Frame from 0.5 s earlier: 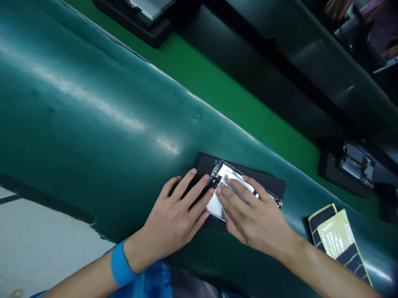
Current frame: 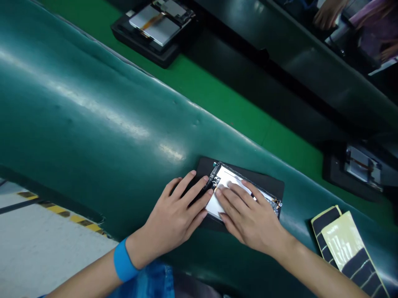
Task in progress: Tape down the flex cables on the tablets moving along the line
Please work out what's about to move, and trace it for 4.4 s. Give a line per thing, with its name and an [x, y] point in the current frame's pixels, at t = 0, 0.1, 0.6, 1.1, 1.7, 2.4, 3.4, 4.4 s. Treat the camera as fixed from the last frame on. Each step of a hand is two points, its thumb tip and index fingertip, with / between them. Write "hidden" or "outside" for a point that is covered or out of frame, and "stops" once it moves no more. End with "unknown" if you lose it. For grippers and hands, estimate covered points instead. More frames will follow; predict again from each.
open tablet on black foam tray: [240, 194] [240, 194] [240, 194] [240, 194] [240, 194] [240, 194] [240, 194] [233, 203]
black tape strip: hidden hidden hidden hidden [162, 195] [167, 226] [212, 198] [216, 180]
left hand: [204, 208]/[213, 192] [204, 208]/[213, 192] [202, 207]/[213, 192] [201, 207]/[213, 191] [177, 187]/[185, 143] [179, 214]/[112, 204] [157, 212]/[170, 162] [191, 197]/[197, 195]
right hand: [221, 214]/[215, 194] [221, 216]/[215, 195] [219, 215]/[214, 195] [228, 211]/[224, 191] [211, 212]/[204, 211] [176, 223]/[173, 211] [214, 198]/[214, 209] [221, 186]/[223, 190]

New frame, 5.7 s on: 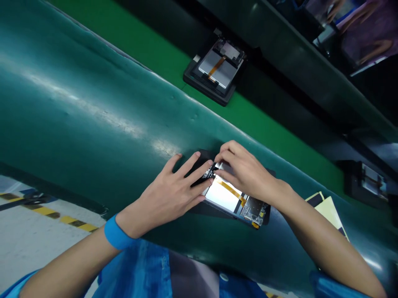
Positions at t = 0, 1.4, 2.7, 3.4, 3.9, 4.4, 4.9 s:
open tablet on black foam tray: [231, 194] [235, 188] [364, 144] stops
open tablet on black foam tray: [218, 67] [218, 67] [246, 87] [262, 179] [210, 174] [236, 181] [237, 179]
black tape strip: hidden hidden [215, 73] [203, 119] [172, 133] hidden hidden
black tape strip: hidden hidden [202, 85] [179, 123] [155, 148] hidden hidden
left hand: [203, 194]/[215, 182] [198, 214]/[214, 194] [222, 92]/[214, 74] [213, 135]/[201, 122] [186, 155]/[170, 135] [199, 156]/[203, 144] [200, 164]/[207, 159]
right hand: [217, 170]/[217, 166] [223, 219]/[216, 202] [254, 100]/[252, 104] [276, 207]/[268, 191] unknown

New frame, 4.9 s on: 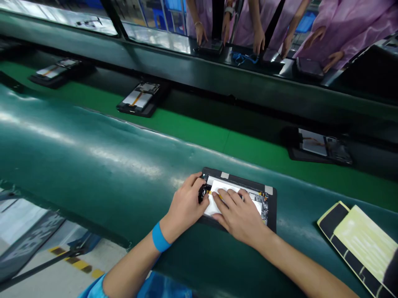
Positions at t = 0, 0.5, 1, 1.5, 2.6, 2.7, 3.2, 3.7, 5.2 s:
left hand: [201, 192]/[206, 186] [202, 209]/[210, 198] [204, 209]/[210, 196] [203, 210]/[210, 197] [204, 210]/[210, 197] [204, 210]/[210, 197] [203, 212]/[209, 197] stops

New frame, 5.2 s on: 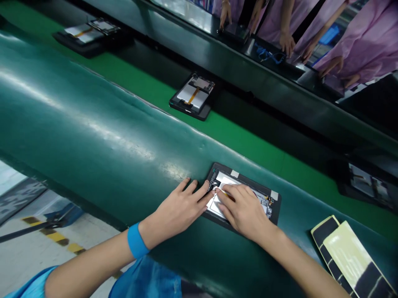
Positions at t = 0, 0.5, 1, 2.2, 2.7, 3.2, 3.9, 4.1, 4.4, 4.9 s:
open tablet on black foam tray: [243, 199] [243, 199] [243, 199] [243, 199] [240, 204] [260, 178] [366, 156] stops
open tablet on black foam tray: [194, 94] [194, 94] [194, 94] [194, 94] [194, 94] [194, 94] [236, 108] [242, 114] [240, 137] [256, 215]
black tape strip: hidden [205, 195] [215, 200] [217, 184] hidden hidden hidden hidden hidden hidden
black tape strip: hidden [193, 200] [196, 207] hidden hidden hidden hidden [193, 117] [184, 124] [208, 157]
left hand: [204, 206]/[215, 192] [204, 202]/[214, 199] [213, 210]/[226, 206] [208, 210]/[217, 194] [211, 205]/[218, 188] [202, 185]/[207, 168] [209, 122]/[206, 115] [209, 120]/[206, 114] [202, 130]/[201, 120] [223, 176]/[225, 162]
right hand: [219, 204]/[216, 192] [222, 200]/[218, 194] [222, 200]/[220, 203] [219, 187]/[219, 190] [232, 194]/[231, 180] [248, 197]/[247, 181] [233, 130]/[239, 125] [237, 126]/[237, 127] [228, 150]/[227, 152] [234, 280]/[213, 262]

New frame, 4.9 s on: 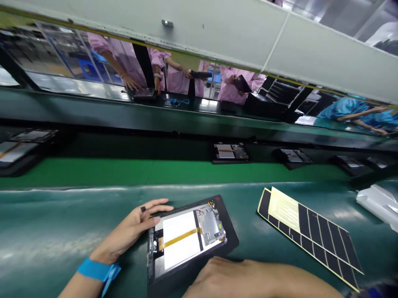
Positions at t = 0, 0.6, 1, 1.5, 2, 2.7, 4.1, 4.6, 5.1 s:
open tablet on black foam tray: [188, 236] [198, 232] [202, 230] stops
black tape strip: [143, 209] hidden hidden hidden hidden hidden [100, 273] [131, 272] hidden
left hand: [163, 217]/[168, 202] [156, 233]/[160, 233] [165, 234]/[164, 237] [163, 253]/[173, 233] [165, 253]/[172, 233] [165, 255]/[170, 236] [84, 281]/[135, 221] [150, 295]/[163, 231] [176, 283]/[176, 259]
right hand: outside [176, 252]/[171, 234] [175, 252]/[174, 229] [175, 253]/[173, 230] [178, 253]/[173, 231] [182, 244]/[173, 232] [169, 226]/[168, 225] [145, 261]/[138, 261] [150, 263]/[152, 268]

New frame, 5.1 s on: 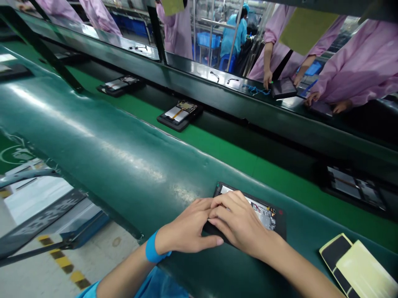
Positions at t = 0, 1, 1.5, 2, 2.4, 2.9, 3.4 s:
open tablet on black foam tray: [248, 218] [248, 218] [248, 218] [248, 218] [248, 218] [245, 219] [271, 169]
black tape strip: hidden hidden [222, 209] [221, 201] [221, 198] hidden hidden
left hand: [220, 243]/[224, 226] [223, 245]/[223, 232] [220, 226]/[224, 195] [210, 222]/[215, 209] [216, 225]/[223, 206] [218, 215]/[223, 198] [200, 186]/[204, 175]
right hand: [213, 215]/[212, 219] [213, 219]/[213, 223] [226, 208]/[224, 213] [223, 204]/[223, 208] [224, 200]/[224, 203] [232, 224]/[229, 209] [259, 185]/[255, 172]

